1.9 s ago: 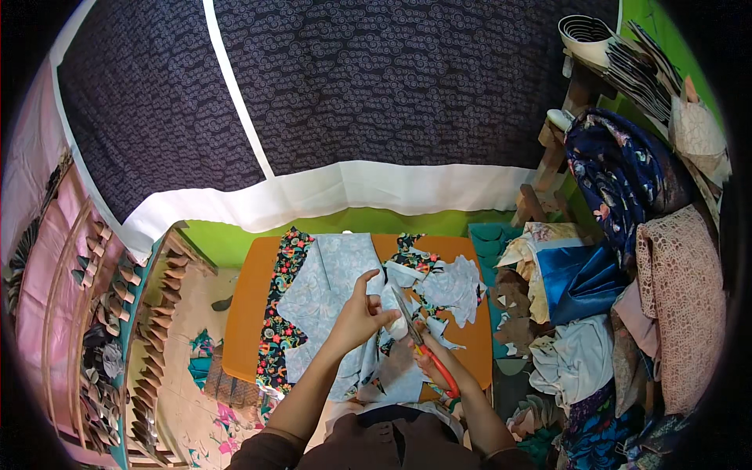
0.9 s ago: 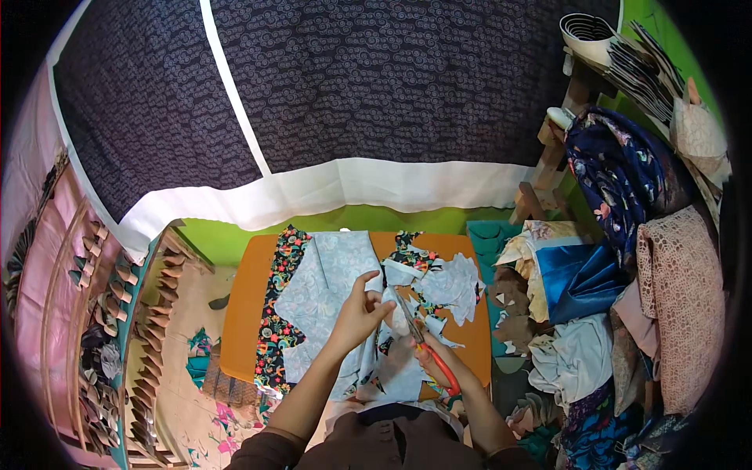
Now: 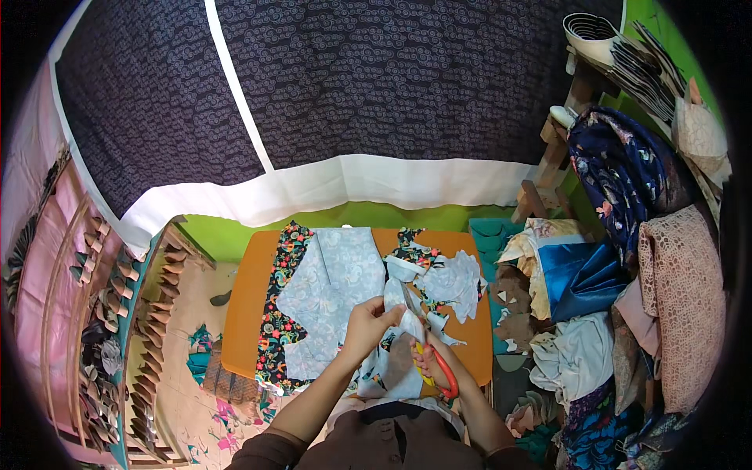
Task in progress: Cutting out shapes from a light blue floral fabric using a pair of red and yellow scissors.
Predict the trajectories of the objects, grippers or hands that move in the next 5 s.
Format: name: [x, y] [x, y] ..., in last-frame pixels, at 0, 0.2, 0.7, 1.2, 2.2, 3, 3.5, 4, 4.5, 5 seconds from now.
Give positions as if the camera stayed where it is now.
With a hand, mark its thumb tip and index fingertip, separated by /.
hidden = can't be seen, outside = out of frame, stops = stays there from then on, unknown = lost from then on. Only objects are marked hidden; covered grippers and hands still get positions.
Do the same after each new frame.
right hand: [423, 348]/[410, 339] [420, 352]/[413, 330] [419, 347]/[413, 330] [430, 345]/[419, 342] [425, 333]/[407, 343] [419, 348]/[409, 341] [422, 339]/[408, 341] [424, 338]/[410, 338] [423, 343]/[411, 338] [418, 346]/[414, 337]

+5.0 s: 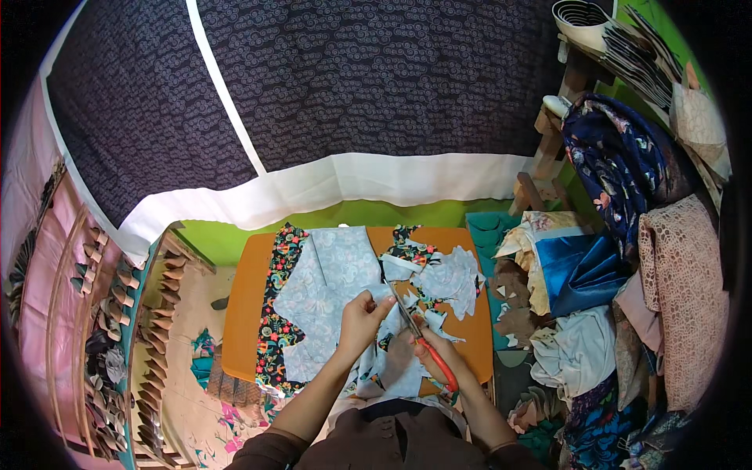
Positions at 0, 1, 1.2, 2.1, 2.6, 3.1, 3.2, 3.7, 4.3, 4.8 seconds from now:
left hand: [391, 299]/[381, 311] [402, 305]/[388, 315] [393, 298]/[387, 305] [397, 301]/[396, 304] [397, 304]/[387, 314] [391, 296]/[389, 305] stops

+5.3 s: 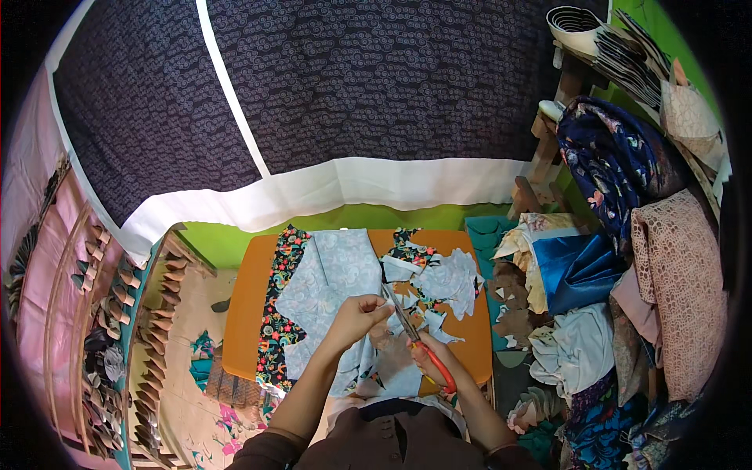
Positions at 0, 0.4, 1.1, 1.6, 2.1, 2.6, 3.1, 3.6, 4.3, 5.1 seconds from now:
large light blue floral fabric sheet: [322, 297] [322, 297] [322, 297] [322, 297] [322, 297] [322, 297] [326, 309] [336, 311] [332, 308] [330, 302]
curved light blue fabric cutout: [381, 328] [374, 334] [376, 318] [415, 320] [439, 320] [455, 290] [452, 284] stops
left hand: [392, 308]/[390, 315] [386, 318]/[384, 321] [361, 292]/[368, 298] [400, 305]/[410, 306] [416, 306]/[421, 308] [435, 302]/[429, 293] [371, 355]/[366, 352] [297, 351]/[294, 348] [330, 369]/[333, 365] [340, 328]/[343, 327]
right hand: [416, 349]/[408, 345] [413, 351]/[409, 350] [419, 348]/[428, 328] [436, 329]/[416, 340] [462, 308]/[453, 303] [469, 284]/[472, 281] [423, 346]/[424, 338] [402, 360]/[407, 351] [353, 360]/[375, 348] [354, 373]/[348, 365]

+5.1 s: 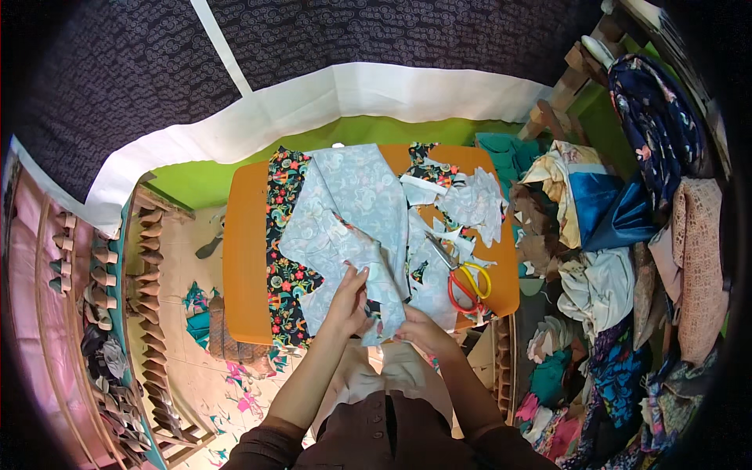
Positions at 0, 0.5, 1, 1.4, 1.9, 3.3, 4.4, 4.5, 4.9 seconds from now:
red and yellow scissors: [458, 271] [458, 271] [458, 271] [458, 271] [458, 271] [460, 272] [416, 311] [415, 311] [400, 321]
large light blue floral fabric sheet: [344, 235] [343, 236] [351, 231] [349, 233] [344, 243] [344, 248] stops
left hand: [368, 269]/[369, 267] [347, 280]/[336, 274] [356, 251]/[353, 240] [323, 230]/[310, 212] [376, 304]/[383, 300] [390, 327]/[390, 324] [367, 331]/[370, 333] [368, 330]/[372, 333] [372, 331]/[378, 333]
right hand: [392, 322]/[381, 311] [409, 307]/[395, 290] [439, 276]/[417, 252] [415, 238]/[411, 218] [413, 309]/[405, 295] [470, 294]/[477, 262] [449, 302]/[434, 314] [443, 302]/[434, 315] [420, 306]/[418, 322]

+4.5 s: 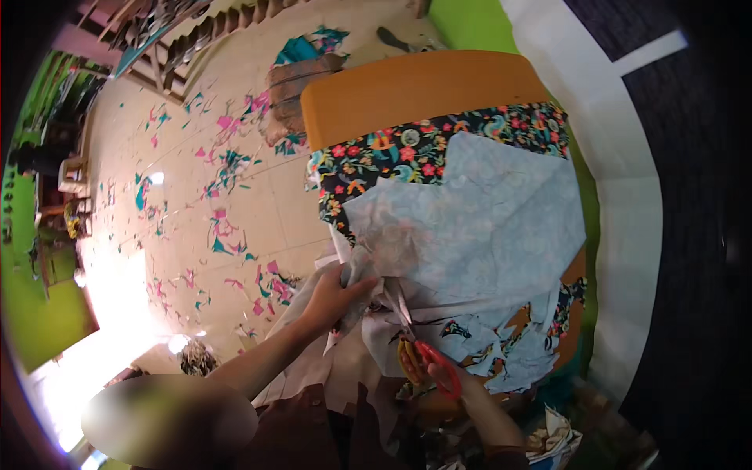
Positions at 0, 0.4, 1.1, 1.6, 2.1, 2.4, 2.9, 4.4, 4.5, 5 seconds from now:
red and yellow scissors: [410, 337] [395, 326] [396, 324] [413, 315] [535, 321] [568, 349] [464, 303] [410, 265] [408, 265] [402, 265]
large light blue floral fabric sheet: [470, 221] [467, 221] [464, 223] [473, 220] [466, 218] [473, 206] [480, 209] [474, 213] stops
left hand: [371, 280]/[365, 281] [372, 288]/[368, 292] [370, 298]/[368, 298] [389, 227]/[386, 211] [532, 234]/[522, 217] [592, 248]/[580, 236] [442, 249]/[423, 229] [387, 246]/[393, 196] [387, 247]/[393, 196] [383, 223]/[378, 217]
right hand: [429, 372]/[403, 350] [425, 354]/[392, 338] [412, 344]/[391, 334] [441, 347]/[399, 324] [544, 357]/[496, 310] [558, 388]/[533, 323] [448, 337]/[423, 301] [430, 307]/[382, 288] [429, 304]/[381, 287] [419, 302]/[383, 287]

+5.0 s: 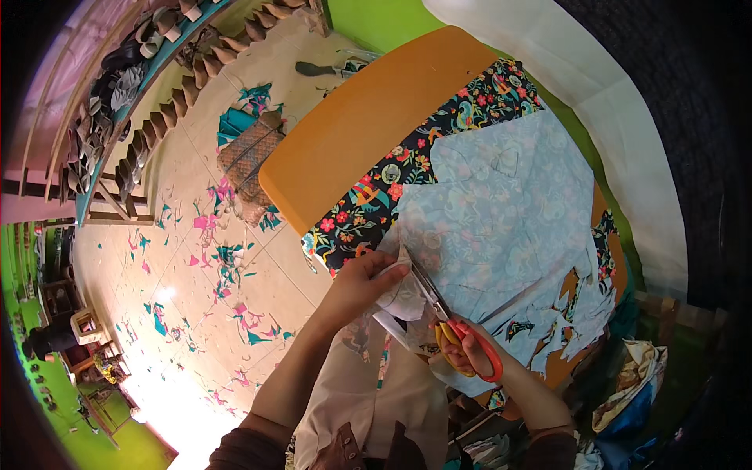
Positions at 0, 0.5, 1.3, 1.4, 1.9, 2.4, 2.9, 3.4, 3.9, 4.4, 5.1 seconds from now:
red and yellow scissors: [448, 320] [450, 301] [463, 293] [460, 295] [450, 306] [496, 307] [560, 338] [593, 355] [572, 318] [584, 321] [604, 306]
large light blue floral fabric sheet: [483, 209] [485, 208] [484, 207] [481, 207] [481, 209] [503, 192] stops
small light blue floral fabric piece: hidden hidden hidden hidden hidden [398, 313] [495, 351] [534, 370] [511, 354] [518, 297] [580, 282]
left hand: [405, 271]/[396, 265] [404, 276]/[398, 278] [393, 284]/[390, 280] [393, 287]/[390, 284] [390, 293]/[386, 289] [393, 286]/[395, 298] [490, 307]/[503, 311] [531, 342]/[528, 341] [529, 332]/[511, 325] [567, 193]/[577, 230] [574, 306]/[573, 286]
right hand: [476, 336]/[432, 327] [450, 333]/[443, 304] [478, 315]/[455, 295] [475, 317]/[453, 298] [451, 327]/[448, 318] [526, 336]/[465, 314] [555, 363]/[543, 330] [563, 372]/[576, 346] [546, 350]/[566, 310] [566, 318]/[557, 301] [573, 316]/[577, 306]

